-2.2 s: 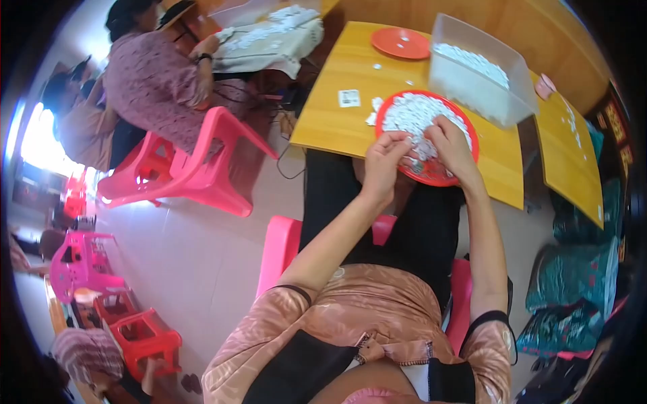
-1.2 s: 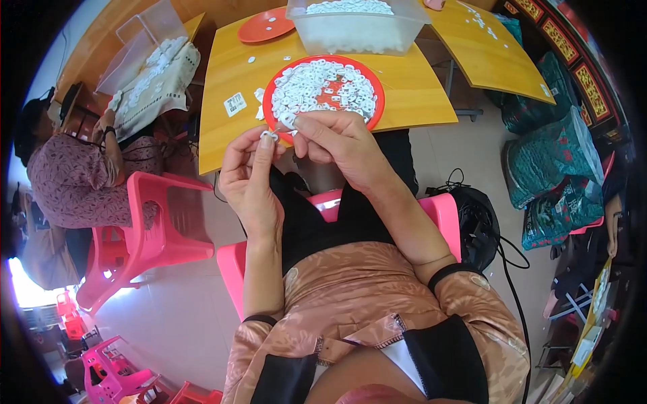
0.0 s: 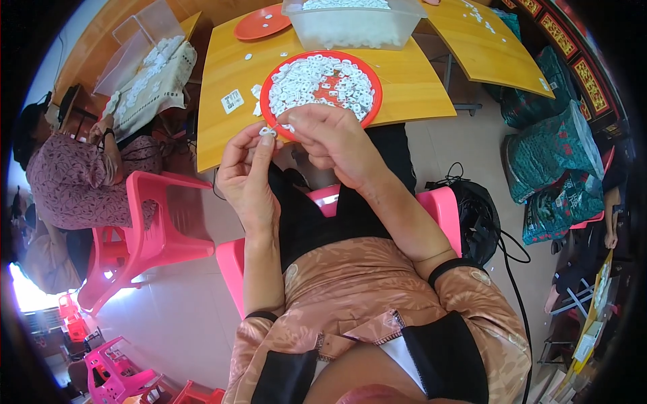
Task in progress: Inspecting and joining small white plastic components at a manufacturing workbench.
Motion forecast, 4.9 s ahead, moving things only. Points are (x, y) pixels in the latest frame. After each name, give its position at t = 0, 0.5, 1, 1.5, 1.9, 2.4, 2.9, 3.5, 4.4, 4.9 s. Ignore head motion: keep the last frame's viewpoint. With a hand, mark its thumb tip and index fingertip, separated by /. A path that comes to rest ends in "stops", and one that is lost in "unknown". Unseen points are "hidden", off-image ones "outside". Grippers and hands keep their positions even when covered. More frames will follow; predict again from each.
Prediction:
small white plastic piece: (267, 131) (275, 126) (250, 129) (247, 141) (262, 134) (287, 131) (310, 115) (308, 108) (307, 131) (313, 128)
small white plastic piece: (289, 127) (325, 128) hidden hidden hidden hidden hidden hidden hidden hidden
left hand: (268, 147)/(261, 132) (277, 143)/(272, 127) (250, 141)/(246, 131) (242, 149)/(241, 141) (261, 145)/(259, 136) (288, 140)/(285, 133) (311, 128)/(307, 117) (308, 120)/(305, 107) (303, 137)/(302, 131) (313, 141)/(309, 132)
right hand: (297, 131)/(290, 141) (291, 133)/(287, 133) (329, 102)/(317, 108) (337, 107)/(329, 108) (355, 96)/(358, 92) (351, 89)/(349, 87) (345, 99)/(348, 97) (319, 113)/(313, 120) (361, 119)/(362, 105) (361, 120)/(359, 110)

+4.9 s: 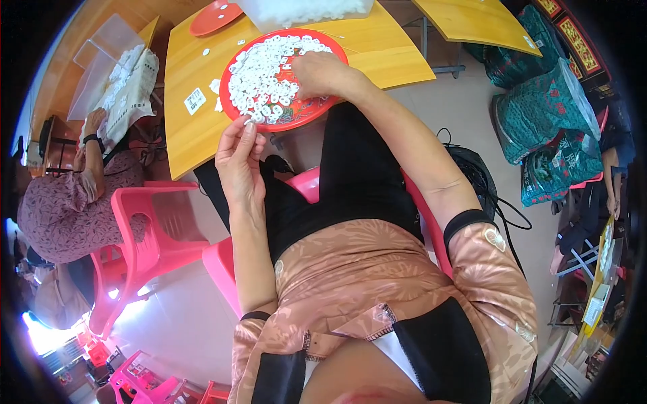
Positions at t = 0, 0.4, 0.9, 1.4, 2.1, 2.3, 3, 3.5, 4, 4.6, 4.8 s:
small white plastic piece: (250, 121) (251, 118) (255, 128) (261, 125) (256, 118) (239, 120) (222, 118) (216, 121) (217, 121) (223, 116) (219, 116)
left hand: (251, 136)/(247, 126) (246, 135)/(245, 124) (250, 145)/(249, 134) (257, 142)/(255, 132) (253, 136)/(250, 125) (240, 138)/(234, 123) (222, 135)/(215, 122) (217, 136)/(210, 124) (218, 137)/(211, 125) (226, 132)/(219, 122) (223, 131)/(216, 121)
right hand: (311, 99)/(309, 88) (311, 78)/(314, 72) (307, 103)/(303, 96) (306, 94)/(302, 89) (295, 107)/(294, 97) (262, 110)/(262, 103) (233, 118)/(218, 108) (229, 118)/(213, 107) (228, 120)/(213, 110) (231, 114)/(223, 102) (228, 112)/(215, 100)

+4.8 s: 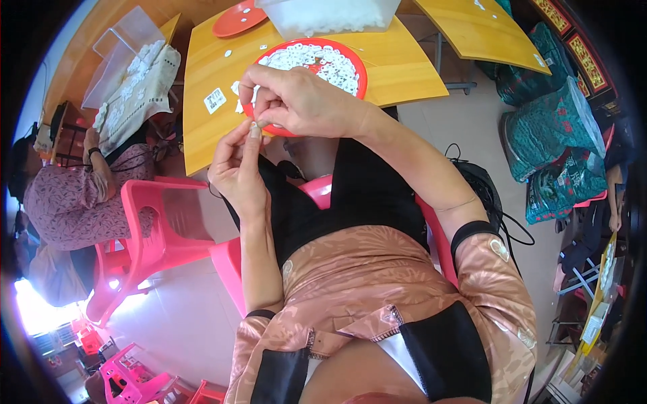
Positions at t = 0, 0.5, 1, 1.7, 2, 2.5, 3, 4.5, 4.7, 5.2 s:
small white plastic piece: (254, 124) (237, 123) (226, 129) (232, 130) (245, 127) (247, 128) (248, 126) (232, 131) (226, 136) (227, 139)
small white plastic piece: hidden hidden hidden hidden hidden hidden hidden (243, 118) (237, 131) (233, 119)
left hand: (257, 140)/(250, 129) (237, 140)/(231, 127) (229, 143)/(226, 140) (230, 142)/(229, 139) (240, 140)/(239, 136) (243, 139)/(244, 136) (244, 138)/(244, 134) (229, 146)/(226, 140) (224, 152)/(216, 144) (219, 153)/(219, 146)
right hand: (267, 123)/(255, 109) (251, 123)/(253, 119) (241, 131)/(248, 126) (272, 68)/(275, 67) (326, 58)/(324, 59) (304, 70)/(302, 69) (286, 85)/(284, 84) (256, 122)/(246, 117) (247, 137)/(236, 130) (247, 130)/(241, 126)

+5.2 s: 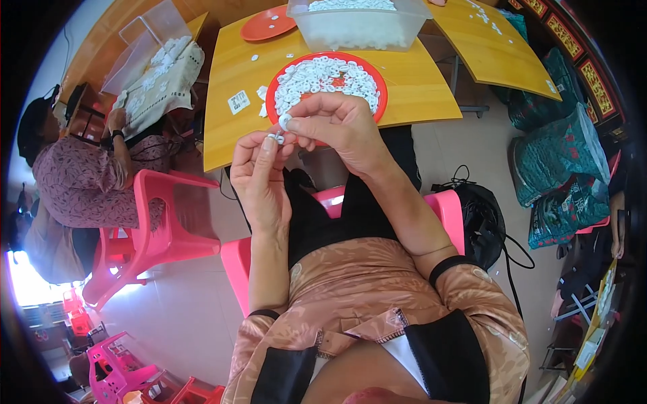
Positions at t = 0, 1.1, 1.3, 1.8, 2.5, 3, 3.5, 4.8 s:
small white plastic piece: (285, 121) (284, 121) (282, 123) (282, 122) (282, 122) (282, 125) (278, 131) (274, 138)
left hand: (268, 149)/(267, 143) (272, 148)/(272, 142) (270, 147)/(271, 143) (271, 146)/(269, 143) (271, 143)/(272, 142) (270, 146)/(271, 143) (270, 146)/(270, 144) (263, 148)/(278, 129)
right hand: (297, 132)/(290, 128) (300, 130)/(290, 122) (299, 131)/(288, 123) (296, 133)/(289, 122) (296, 132)/(290, 125) (298, 133)/(286, 126) (292, 138)/(285, 131) (285, 154)/(292, 158)

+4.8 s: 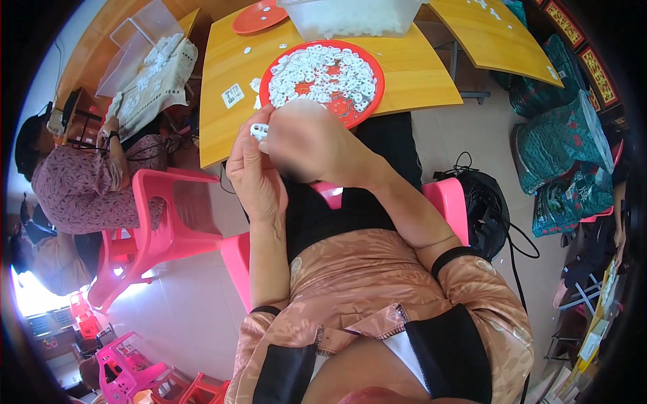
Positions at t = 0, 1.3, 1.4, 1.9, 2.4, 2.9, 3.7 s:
left hand: (248, 143)/(266, 122) (244, 139)/(259, 120) (239, 139)/(251, 122) (257, 131)/(264, 122) (279, 132)/(285, 123) (282, 132)/(288, 124) (286, 146)/(281, 136)
right hand: (271, 149)/(280, 152) (277, 153)/(285, 153) (292, 163)/(303, 165) (336, 22)/(340, 29) (335, 81)/(342, 78) (330, 85)/(335, 82) (296, 135)/(295, 132)

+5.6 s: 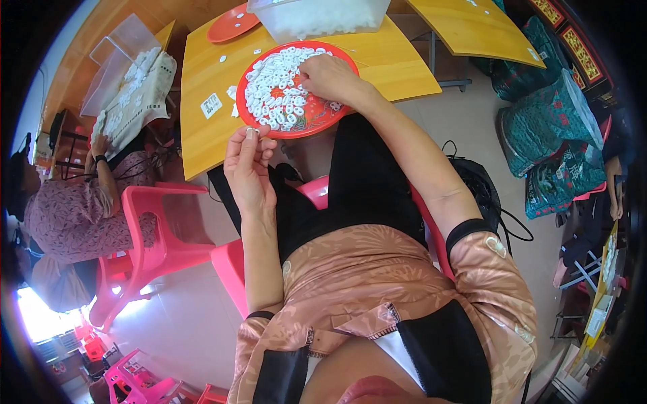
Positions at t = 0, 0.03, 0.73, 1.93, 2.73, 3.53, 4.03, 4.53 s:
small white plastic piece: (253, 131) (251, 132) (250, 131) (232, 140) (242, 135) (232, 132) (236, 129) (240, 127)
left hand: (251, 142)/(254, 136) (251, 142)/(253, 137) (248, 146)/(248, 139) (233, 155)/(229, 144) (243, 150)/(237, 139) (236, 148)/(231, 137) (239, 144)/(234, 134) (243, 142)/(237, 133)
right hand: (313, 88)/(315, 87) (310, 87)/(310, 86) (297, 87)/(298, 86) (253, 143)/(246, 132) (257, 140)/(251, 125) (249, 135)/(253, 120) (252, 133)/(255, 128) (255, 132)/(259, 130)

